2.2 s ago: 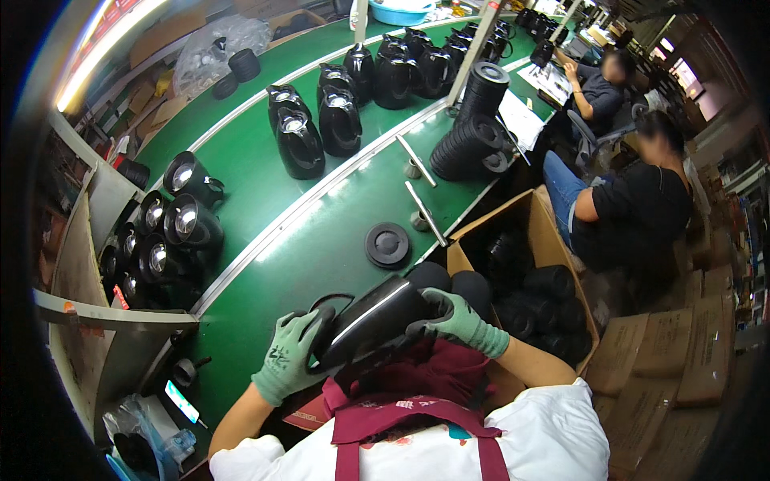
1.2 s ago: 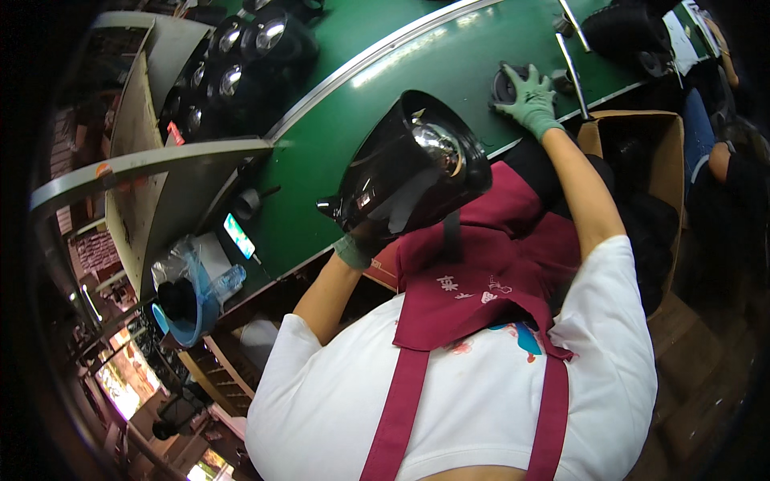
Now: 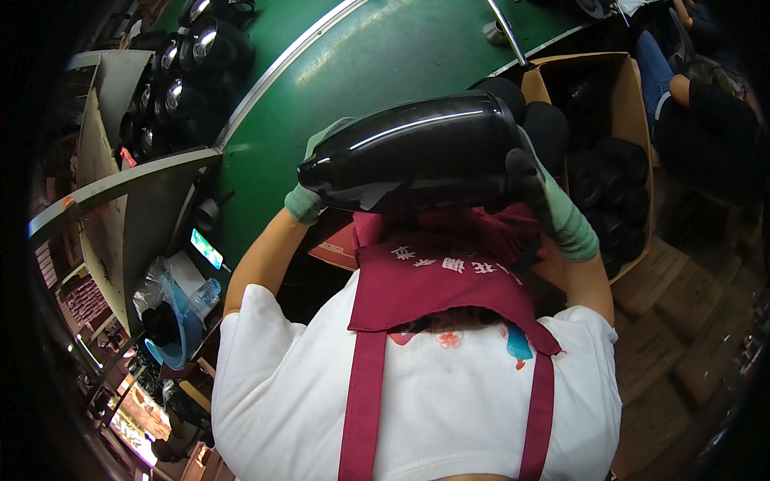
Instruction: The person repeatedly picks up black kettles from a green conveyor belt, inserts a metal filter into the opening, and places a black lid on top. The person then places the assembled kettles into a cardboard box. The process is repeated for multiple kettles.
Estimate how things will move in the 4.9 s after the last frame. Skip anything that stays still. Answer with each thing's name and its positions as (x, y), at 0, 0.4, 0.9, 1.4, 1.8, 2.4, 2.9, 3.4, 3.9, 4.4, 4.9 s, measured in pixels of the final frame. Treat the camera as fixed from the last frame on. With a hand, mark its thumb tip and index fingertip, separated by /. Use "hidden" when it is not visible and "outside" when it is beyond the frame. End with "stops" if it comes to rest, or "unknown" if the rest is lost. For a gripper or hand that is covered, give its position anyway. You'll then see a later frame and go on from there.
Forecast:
black kettle: (409, 154) (426, 161) (428, 168) (440, 171) (449, 180) (453, 173) (458, 169) (529, 181) (520, 201) (503, 183) (519, 175)
round black lid: (515, 147) (537, 151) (538, 169) (546, 177) (549, 182) (558, 183) (552, 179) (536, 171) (523, 165) (511, 159) (525, 154)
metal T-handle wrench: (502, 30) (502, 30) (502, 30) (502, 30) (502, 30) (502, 30) (502, 30) (502, 30) (502, 30) (502, 30) (532, 137)
left hand: (365, 153)/(367, 117) (368, 155)/(380, 133) (370, 148)/(375, 113) (378, 155)/(387, 124) (393, 158)/(404, 126) (401, 149)/(409, 113) (408, 147)/(416, 110) (515, 248)/(521, 190) (485, 254)/(505, 217) (491, 204)/(498, 136) (522, 118)/(536, 82)
right hand: (509, 151)/(493, 117) (538, 147)/(538, 91) (518, 164)/(515, 116) (525, 167)/(514, 122) (530, 155)/(509, 136) (550, 169)/(531, 126) (511, 188)/(549, 140) (532, 167)/(550, 133) (540, 178)/(561, 140) (513, 48)/(539, 32) (555, 146)/(545, 123)

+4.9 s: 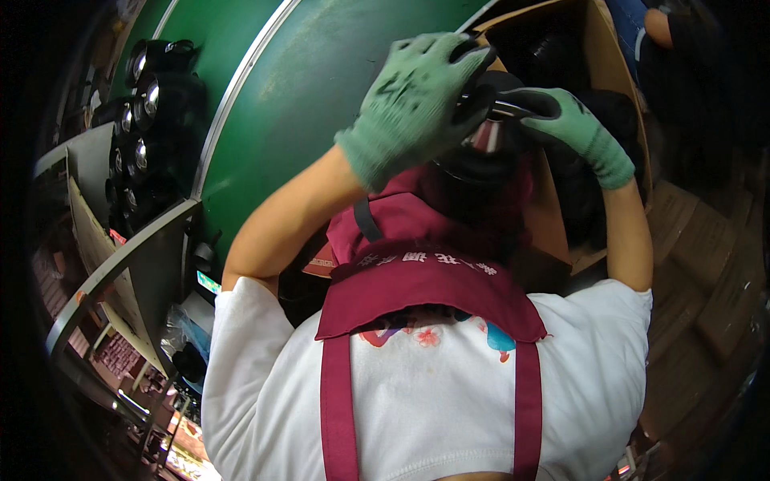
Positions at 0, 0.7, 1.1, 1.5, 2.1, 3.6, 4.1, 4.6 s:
black kettle: (472, 174) (470, 193) stops
round black lid: (478, 147) (475, 169) (473, 165) (470, 161) (467, 161) (469, 173) (456, 176) (447, 193)
metal T-handle wrench: (491, 118) (482, 135) (506, 193) (498, 143) (489, 139) (474, 136) (461, 139) (453, 168)
left hand: (468, 104)/(474, 59) (472, 138)/(461, 118) (550, 96)/(552, 95) (474, 124)/(484, 99) (480, 118)/(469, 100) (459, 149)/(448, 131) (452, 166)/(435, 127) (427, 181)/(452, 149)
right hand: (519, 122)/(504, 97) (491, 101)/(492, 78) (369, 247)/(387, 239) (561, 133)/(535, 125) (573, 98)/(531, 88) (493, 111)/(486, 92) (481, 148)/(484, 137) (473, 189)/(489, 184)

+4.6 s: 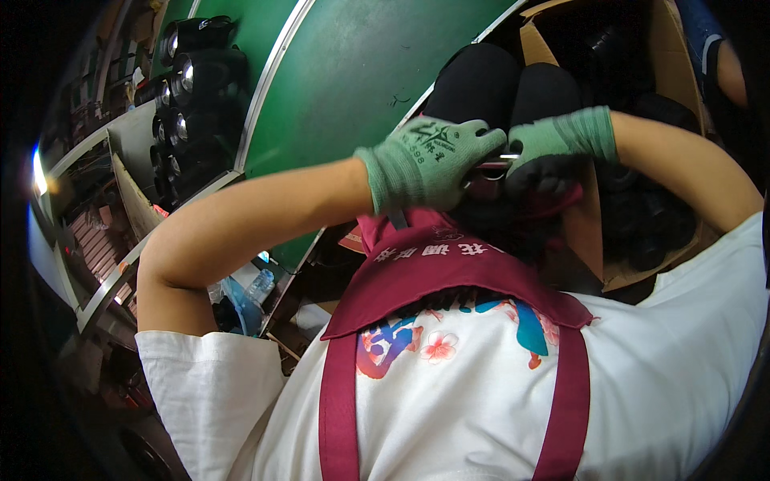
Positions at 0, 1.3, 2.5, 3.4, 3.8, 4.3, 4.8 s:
black kettle: (484, 207) (477, 203) outside stops
round black lid: (484, 192) (494, 181) hidden hidden hidden hidden hidden
metal T-handle wrench: (491, 168) outside (417, 1) stops
stack of black lids: hidden hidden hidden (597, 65) (599, 67) (434, 32) (359, 46)
left hand: (463, 176)/(495, 143) (460, 226)/(490, 182) (331, 41)/(310, 30) (600, 47)/(616, 54) (600, 79)/(600, 74) (410, 33)/(412, 10) (234, 59)/(204, 67)
right hand: (513, 190)/(530, 188) (453, 17)/(472, 27) (318, 8)/outside (619, 21)/(638, 36) (629, 55)/(637, 59) (463, 69)/(491, 19) (372, 81)/(366, 39)

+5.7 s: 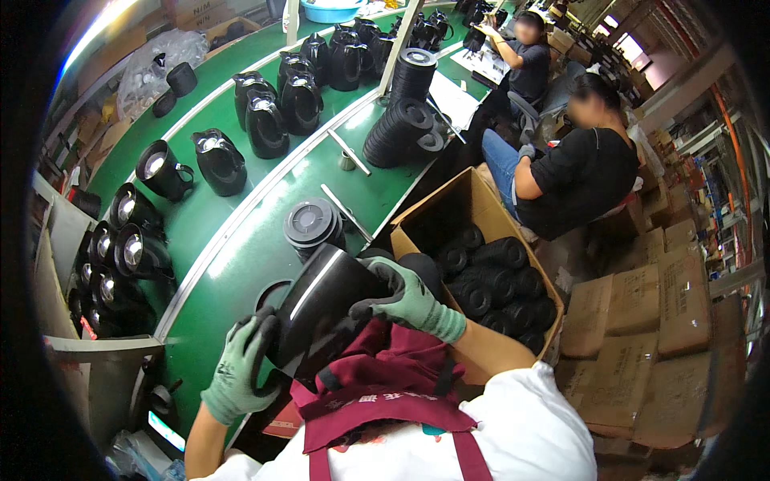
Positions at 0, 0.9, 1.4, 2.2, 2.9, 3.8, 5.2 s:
black kettle: (322, 313) (285, 346) (279, 325) (310, 340) (348, 362) (344, 340) (386, 333)
round black lid: hidden hidden (352, 253) (381, 313) (423, 334) (425, 319) hidden
left hand: (276, 372)/(271, 318) (278, 366)/(276, 346) (277, 339)/(278, 317) (273, 338)/(273, 311) (304, 357)/(305, 323) (303, 341)/(303, 316) (390, 375)/(377, 351)
right hand: (354, 319)/(349, 276) (298, 240)/(295, 190) (351, 259)/(348, 207) (384, 323)/(362, 290) (396, 324)/(382, 293) (413, 314)/(398, 282) (407, 331)/(409, 294)

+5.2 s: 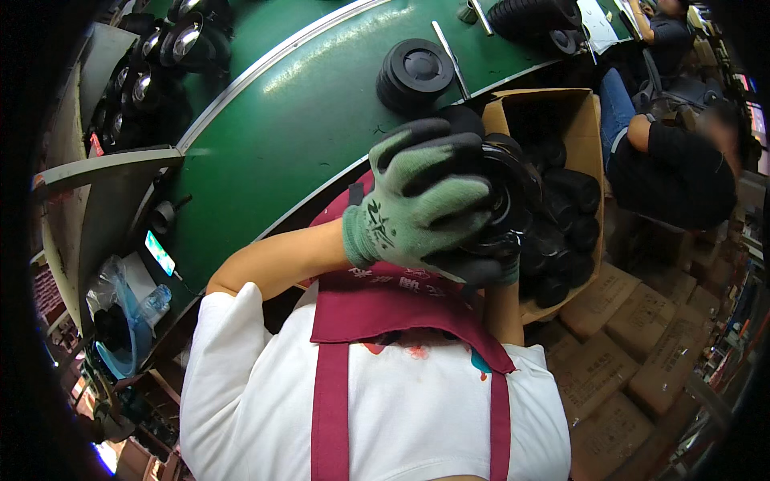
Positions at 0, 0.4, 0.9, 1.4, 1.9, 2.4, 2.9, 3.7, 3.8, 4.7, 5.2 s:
metal T-handle wrench: (451, 60) (451, 60) (451, 60) (451, 60) (451, 60) (451, 60) (501, 155) (476, 173) (476, 168) (462, 190) (437, 60)
black kettle: (487, 198) (486, 196) (459, 186) (435, 212) (450, 191) (453, 219) (463, 216) (449, 228) (449, 228) (449, 228) (428, 207)
round black lid: hidden (598, 216) (538, 206) (510, 244) (538, 212) (465, 198) (477, 191) (465, 210) (465, 207) (442, 206) (438, 194)
left hand: (475, 251)/(482, 215) (389, 114)/(403, 109) (415, 120)/(420, 123) (406, 175)/(422, 169) (410, 129)/(417, 130) (456, 225)/(462, 160) (475, 150)/(496, 108) (476, 195)/(468, 157) (471, 203)/(461, 162) (453, 171)/(483, 157) (384, 239)/(409, 205)
right hand: (486, 208)/(505, 170) (570, 248)/(575, 182) (520, 219)/(535, 170) (474, 299)/(494, 242) (518, 215)/(537, 172) (481, 117)/(492, 103) (517, 166)/(515, 143) (481, 173)/(484, 148) (479, 170)/(480, 149) (474, 207)/(491, 203) (440, 81)/(459, 71)

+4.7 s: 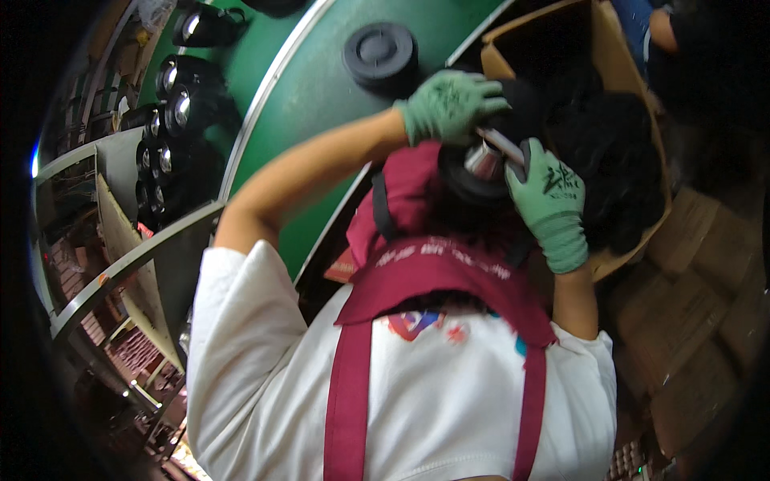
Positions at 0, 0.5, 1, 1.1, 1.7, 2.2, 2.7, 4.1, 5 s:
metal T-handle wrench: (493, 148) (423, 19) stops
black kettle: (473, 196) (456, 179) (290, 37) (287, 26) outside outside outside hidden hidden
black kettle: (207, 25) (207, 25) (207, 25) (207, 25) (204, 25) (267, 186) (362, 222) (344, 195) (329, 210)
round black lid: (475, 172) (452, 167) hidden hidden hidden hidden hidden hidden hidden
round black lid: hidden hidden hidden hidden hidden hidden hidden (401, 164) (385, 187)
left hand: (477, 131)/(503, 106) (416, 226)/(421, 189) (237, 62)/(268, 57) (238, 50)/(264, 43) (222, 25)/(211, 22) (210, 186)/(207, 141) (333, 231)/(321, 192) (322, 208)/(345, 190) (327, 210)/(351, 191)
right hand: (509, 163)/(527, 155) (439, 40)/(454, 22) (287, 53)/(289, 9) (279, 41)/(286, 6) (275, 13)/outside (329, 183)/(301, 160) (430, 188)/(426, 172) (393, 215)/(397, 125) (380, 255)/(387, 141)

